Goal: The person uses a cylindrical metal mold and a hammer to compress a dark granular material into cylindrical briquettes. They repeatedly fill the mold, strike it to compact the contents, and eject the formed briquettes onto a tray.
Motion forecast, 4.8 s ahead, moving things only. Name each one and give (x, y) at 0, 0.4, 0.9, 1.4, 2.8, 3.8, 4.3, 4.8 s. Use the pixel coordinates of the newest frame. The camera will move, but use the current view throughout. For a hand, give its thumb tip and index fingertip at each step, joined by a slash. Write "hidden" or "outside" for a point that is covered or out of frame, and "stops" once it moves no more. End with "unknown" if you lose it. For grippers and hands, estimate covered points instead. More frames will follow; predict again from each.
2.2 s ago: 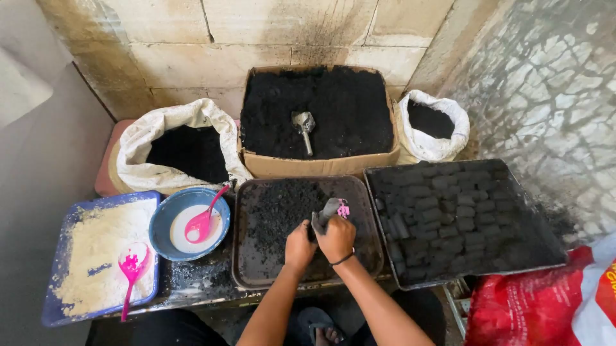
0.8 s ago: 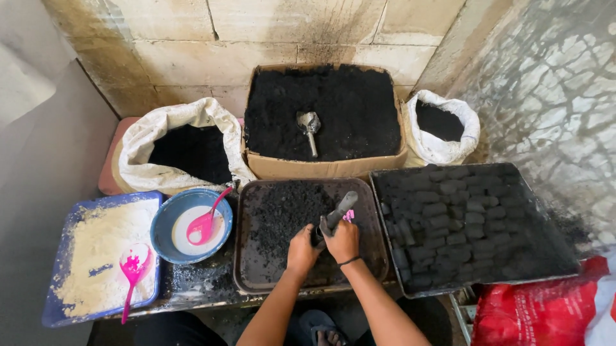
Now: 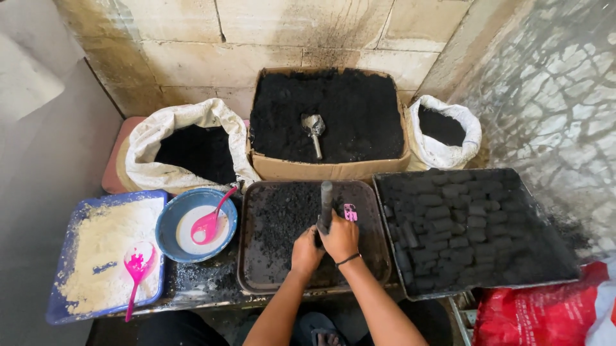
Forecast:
cylindrical metal mold: (319, 238) (322, 240) (322, 240) (323, 239) (330, 240) (325, 222) (310, 221) (304, 214)
long dark tamping rod: (326, 209) (342, 213) (339, 211) (342, 201) (358, 242) (353, 248) (351, 244) (364, 241)
left hand: (326, 244)/(319, 232) (328, 246)/(320, 235) (328, 247)/(320, 234) (329, 247)/(319, 231) (338, 244)/(327, 236) (319, 209)/(328, 219) (302, 207)/(306, 217) (303, 203)/(301, 213)
right hand: (319, 225)/(328, 219) (330, 222)/(336, 225) (328, 219)/(335, 224) (326, 211)/(334, 221) (354, 217)/(354, 219) (327, 226)/(331, 217) (344, 249)/(356, 244) (361, 228)/(355, 235)

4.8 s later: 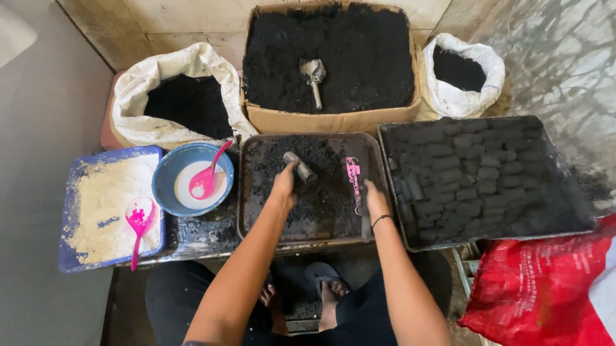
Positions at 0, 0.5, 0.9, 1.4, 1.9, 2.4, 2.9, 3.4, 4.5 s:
cylindrical metal mold: (301, 168) (303, 166) (296, 153) (298, 158) (334, 166) (355, 172) (365, 186) (371, 188) (260, 166)
long dark tamping rod: (365, 195) (355, 211) (331, 233) (330, 243) (350, 252) (366, 256) (373, 249) (376, 240) (316, 195)
left hand: (299, 157)/(298, 168) (300, 153)/(310, 162) (289, 138)/(300, 146) (297, 149)/(304, 158) (336, 162)/(339, 174) (359, 176)/(359, 186) (377, 185)/(368, 195) (389, 189)/(379, 199) (264, 154)/(249, 163)
right hand: (362, 182)/(356, 190) (351, 194)/(344, 192) (328, 233)/(327, 244) (322, 234)/(324, 247) (342, 240)/(347, 261) (357, 238)/(356, 250) (364, 224)/(360, 235) (367, 214)/(364, 224) (322, 221)/(325, 203)

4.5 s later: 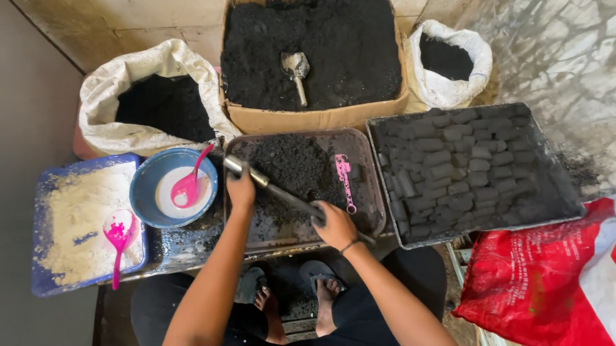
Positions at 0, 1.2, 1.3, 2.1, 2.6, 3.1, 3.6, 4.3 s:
cylindrical metal mold: (244, 171) (341, 177) stops
long dark tamping rod: (303, 206) (357, 187) stops
left hand: (248, 158)/(233, 167) (339, 177)/(327, 165) (336, 177)/(324, 167) (340, 158)/(333, 164) (329, 173)/(325, 164) (327, 168)/(323, 161) stops
right hand: (312, 224)/(315, 205) (355, 187)/(365, 185) (360, 178)/(368, 176) (337, 172)/(354, 163) (321, 194)/(333, 156) (321, 188)/(328, 159) (327, 186)/(333, 153) (329, 186)/(334, 159)

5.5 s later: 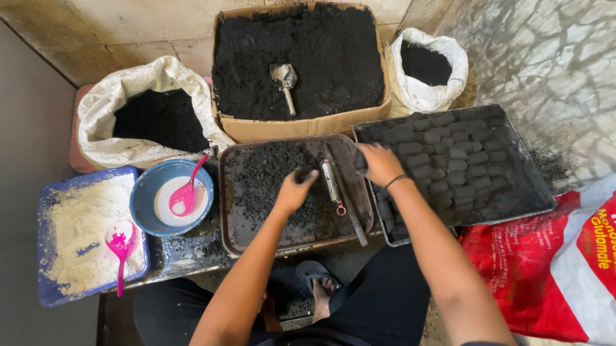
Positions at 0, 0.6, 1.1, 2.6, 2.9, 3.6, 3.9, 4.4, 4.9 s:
cylindrical metal mold: (330, 181) (330, 181) (330, 181) (295, 185) (298, 188) (310, 188) (312, 188) (301, 197) (310, 192)
left hand: (318, 172)/(312, 171) (258, 197)/(241, 189) (277, 212)/(251, 189) (304, 198)/(290, 188) (307, 199)/(295, 189) (302, 200)/(293, 188) (274, 204)/(260, 195) (309, 210)/(298, 192) (308, 206)/(299, 193)
right hand: (361, 172)/(356, 147) (373, 170)/(360, 153) (336, 204)/(347, 183) unknown

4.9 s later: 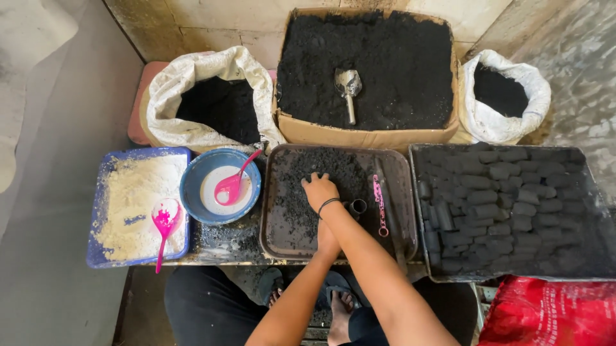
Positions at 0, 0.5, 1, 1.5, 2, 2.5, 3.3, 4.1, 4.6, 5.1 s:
left hand: (354, 222)/(346, 206) (353, 222)/(344, 207) (357, 220)/(345, 204) (361, 220)/(350, 202) (326, 222)/(299, 189) (316, 211)/(303, 190) (362, 207)/(356, 191) (348, 208)/(353, 199) (350, 205)/(357, 196) (345, 193)/(336, 178)
right hand: (314, 201)/(305, 183) (316, 193)/(311, 188) (339, 189)/(338, 178) (361, 207)/(356, 193) (352, 226)/(358, 198) (348, 221)/(356, 204) (347, 217)/(355, 206) stops

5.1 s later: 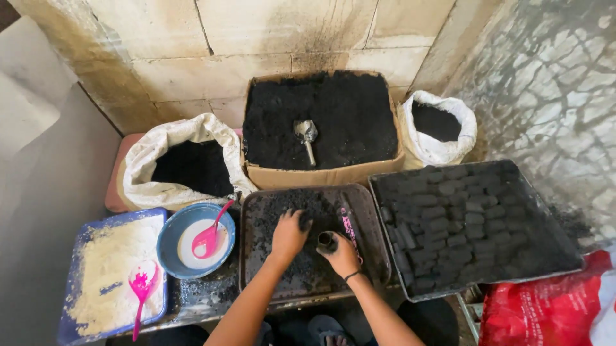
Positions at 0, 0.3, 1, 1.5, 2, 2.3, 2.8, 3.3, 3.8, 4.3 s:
left hand: (313, 225)/(304, 213) (302, 239)/(288, 219) (290, 239)/(288, 229) (323, 236)/(318, 227) (327, 237)/(326, 228) (327, 234)/(322, 224) (313, 253)/(314, 217) (310, 244)/(315, 224) (323, 224)/(319, 216) (328, 233)/(322, 229)

